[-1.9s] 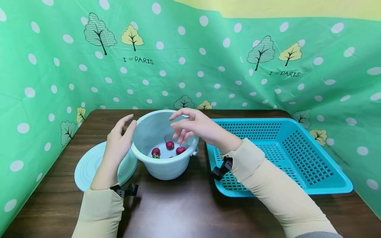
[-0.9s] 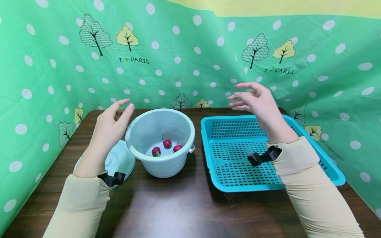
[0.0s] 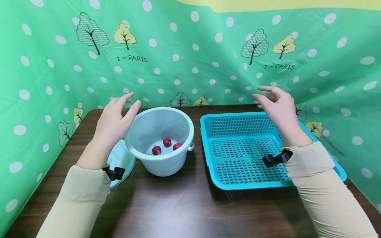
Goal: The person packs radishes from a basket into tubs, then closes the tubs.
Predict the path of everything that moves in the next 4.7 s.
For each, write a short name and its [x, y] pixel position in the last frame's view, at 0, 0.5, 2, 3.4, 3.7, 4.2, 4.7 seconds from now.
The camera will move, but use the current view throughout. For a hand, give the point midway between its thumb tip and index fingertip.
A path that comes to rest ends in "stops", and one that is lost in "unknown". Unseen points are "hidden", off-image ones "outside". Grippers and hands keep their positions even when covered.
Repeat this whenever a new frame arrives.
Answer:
left hand: [141, 97] [146, 101] [129, 118] [102, 139] [99, 141] [100, 143] [96, 146]
right hand: [262, 90] [271, 92] [271, 114] [220, 143] [204, 152] [172, 175] [145, 191]

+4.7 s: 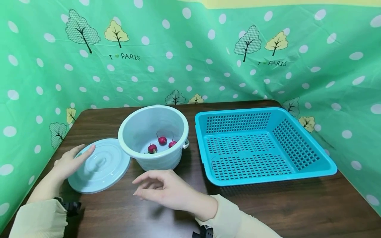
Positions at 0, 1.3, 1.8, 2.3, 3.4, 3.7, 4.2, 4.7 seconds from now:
round light blue lid: [99, 164] [99, 164] [100, 165] [99, 168] [91, 164] [84, 160] [70, 154] [95, 132]
left hand: [90, 146] [84, 151] [86, 150] [85, 151] [69, 146] [66, 141] [46, 133] [61, 115]
right hand: [140, 190] [130, 179] [125, 174] [126, 176] [123, 175] [116, 172] [112, 166] [146, 140]

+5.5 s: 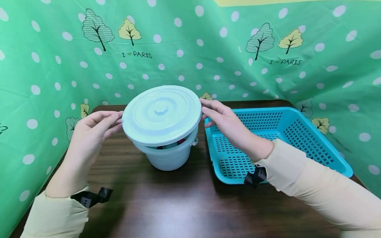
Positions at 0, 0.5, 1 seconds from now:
left hand: [124, 115] [133, 120] unknown
right hand: [206, 104] [203, 112] unknown

